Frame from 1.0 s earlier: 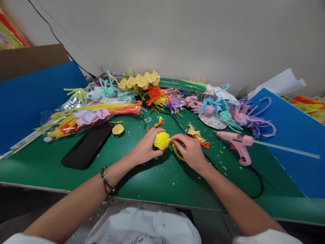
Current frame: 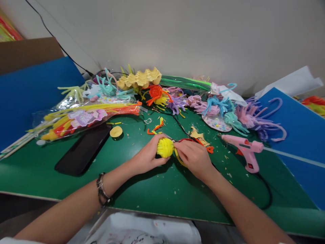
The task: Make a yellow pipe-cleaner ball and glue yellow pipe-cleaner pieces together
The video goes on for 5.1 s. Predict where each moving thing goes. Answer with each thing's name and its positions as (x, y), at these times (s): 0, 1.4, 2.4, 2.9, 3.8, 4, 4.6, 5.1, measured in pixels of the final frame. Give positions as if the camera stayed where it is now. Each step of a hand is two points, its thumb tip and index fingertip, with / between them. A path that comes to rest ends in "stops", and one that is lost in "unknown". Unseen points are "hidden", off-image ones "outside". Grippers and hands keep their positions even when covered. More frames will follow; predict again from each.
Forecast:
left hand: (167, 157)/(169, 140) (165, 154)/(163, 139) (158, 148)/(163, 140) (161, 147)/(163, 141) (164, 156)/(161, 141) (168, 158)/(163, 144) (164, 155)/(167, 141) (163, 149)/(167, 137)
right hand: (177, 147)/(172, 150) (170, 150)/(166, 140) (171, 148)/(170, 151) (170, 152)/(170, 157) (175, 153)/(169, 151) (177, 154)/(169, 152) (173, 154)/(167, 152) (174, 148)/(168, 148)

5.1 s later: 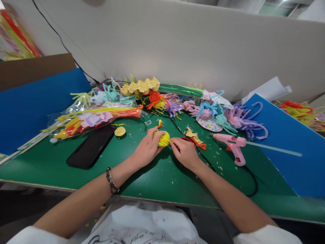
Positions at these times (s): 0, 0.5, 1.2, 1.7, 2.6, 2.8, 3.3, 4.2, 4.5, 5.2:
yellow pipe-cleaner ball: (163, 140) (162, 142) (161, 141) (162, 142) (162, 141) (161, 141) (162, 140) (162, 142) (164, 144) (165, 146)
left hand: (161, 145)/(165, 134) (160, 144)/(166, 140) (160, 146)/(162, 137) (161, 144)/(164, 141) (162, 144)/(162, 138) (161, 144)/(163, 138) (159, 143)/(165, 141) (160, 146)/(163, 140) (161, 147)/(165, 141) (164, 149)/(167, 146)
right hand: (171, 143)/(166, 144) (169, 145)/(169, 153) (170, 143)/(168, 143) (168, 147)/(168, 151) (172, 144)/(168, 142) (170, 144)/(166, 144) (169, 143)/(168, 148) (169, 150)/(168, 150) (168, 151)/(171, 151) (168, 153)/(174, 153)

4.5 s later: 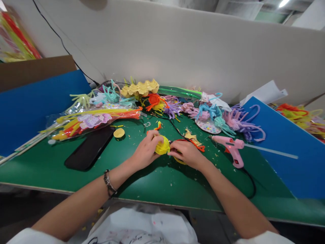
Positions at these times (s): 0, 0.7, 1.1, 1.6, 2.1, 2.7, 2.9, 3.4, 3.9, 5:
yellow pipe-cleaner ball: (162, 146) (164, 148) (163, 147) (163, 147) (162, 146) (163, 149) (163, 149) (162, 148) (164, 157) (159, 149)
clear bag of yellow and orange pipe cleaners: (93, 121) (93, 121) (93, 121) (93, 121) (93, 121) (93, 121) (93, 121) (93, 121) (93, 121) (86, 121)
left hand: (160, 149)/(164, 143) (163, 150)/(166, 148) (163, 150)/(165, 147) (164, 150)/(164, 146) (163, 148)/(163, 144) (166, 152)/(164, 147) (165, 153)/(164, 147) (166, 154)/(162, 144) (168, 164)/(166, 151) (139, 124)/(138, 118)
right hand: (167, 153)/(169, 153) (167, 154)/(172, 155) (168, 153)/(170, 155) (170, 151)/(170, 155) (170, 151)/(171, 153) (173, 150)/(173, 156) (172, 150)/(173, 158) (171, 151)/(171, 152) (170, 153)/(177, 161) (136, 113)/(136, 112)

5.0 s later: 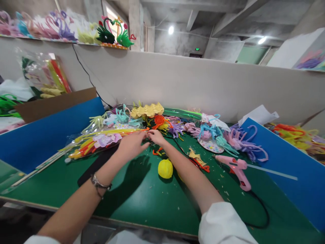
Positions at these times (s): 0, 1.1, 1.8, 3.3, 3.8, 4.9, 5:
yellow pipe-cleaner ball: (166, 169) (166, 169) (166, 169) (160, 146) (155, 141) stops
long yellow pipe cleaner: hidden hidden (160, 122) (202, 147) (180, 156) (177, 156) (177, 157)
left hand: (147, 144)/(146, 138) (139, 139)/(141, 141) (142, 135)/(142, 139) (158, 140)/(163, 142) (151, 138)/(157, 138) (152, 142)/(155, 133) (153, 142)/(155, 133)
right hand: (143, 133)/(143, 132) (142, 142)/(140, 142) (176, 109)/(172, 111) (199, 126)/(192, 123) (170, 137)/(167, 137) (164, 139)/(165, 141) (164, 139)/(165, 141)

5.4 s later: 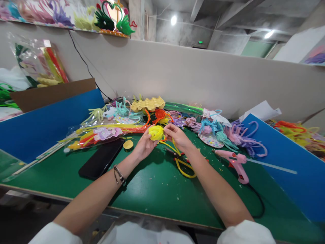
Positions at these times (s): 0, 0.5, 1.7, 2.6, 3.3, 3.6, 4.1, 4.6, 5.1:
yellow pipe-cleaner ball: (156, 133) (158, 134) (156, 134) (156, 133) (154, 134) (154, 135) (155, 135) (154, 138) (154, 143)
long yellow pipe cleaner: (175, 148) (179, 151) (168, 143) (166, 142) (165, 144) (165, 144) (165, 146) (167, 146) (159, 137)
left hand: (154, 135)/(154, 125) (156, 142)/(157, 127) (157, 134)/(156, 126) (159, 136)/(156, 126) (155, 138)/(155, 129) (155, 138)/(155, 130) (158, 138)/(156, 130) (158, 141)/(158, 135) (157, 139)/(160, 138)
right hand: (163, 129)/(166, 132) (163, 133)/(164, 133) (160, 134)/(161, 135) (162, 134)/(164, 136) (155, 137)/(159, 132) (160, 136)/(160, 139) (163, 134)/(164, 139) (164, 132)/(165, 137) (160, 139)/(156, 138)

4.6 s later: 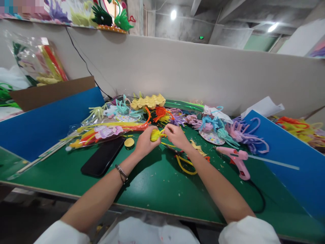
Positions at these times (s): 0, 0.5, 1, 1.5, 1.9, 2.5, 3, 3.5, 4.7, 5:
yellow pipe-cleaner ball: (155, 136) (155, 141) (157, 140) (157, 143) (156, 142) (156, 144) (156, 143) (157, 141) (158, 147) (158, 147)
long yellow pipe cleaner: (168, 144) (159, 134) (163, 138) (159, 136) (159, 137) (163, 139) (165, 136) (167, 144) (174, 149) (174, 151)
left hand: (159, 139)/(159, 132) (158, 136)/(161, 136) (160, 138)/(161, 135) (158, 138)/(163, 137) (161, 140)/(162, 138) (161, 137)/(162, 138) (162, 141)/(162, 137) (162, 142)/(163, 140) (164, 144)/(164, 142) (163, 141)/(162, 140)
right hand: (165, 129)/(166, 134) (160, 137)/(156, 135) (161, 136)/(161, 136) (160, 137)/(162, 138) (160, 138)/(161, 138) (158, 140)/(160, 139) (159, 138)/(161, 139) (163, 139)/(165, 142) (165, 142)/(162, 144) (162, 141)/(160, 142)

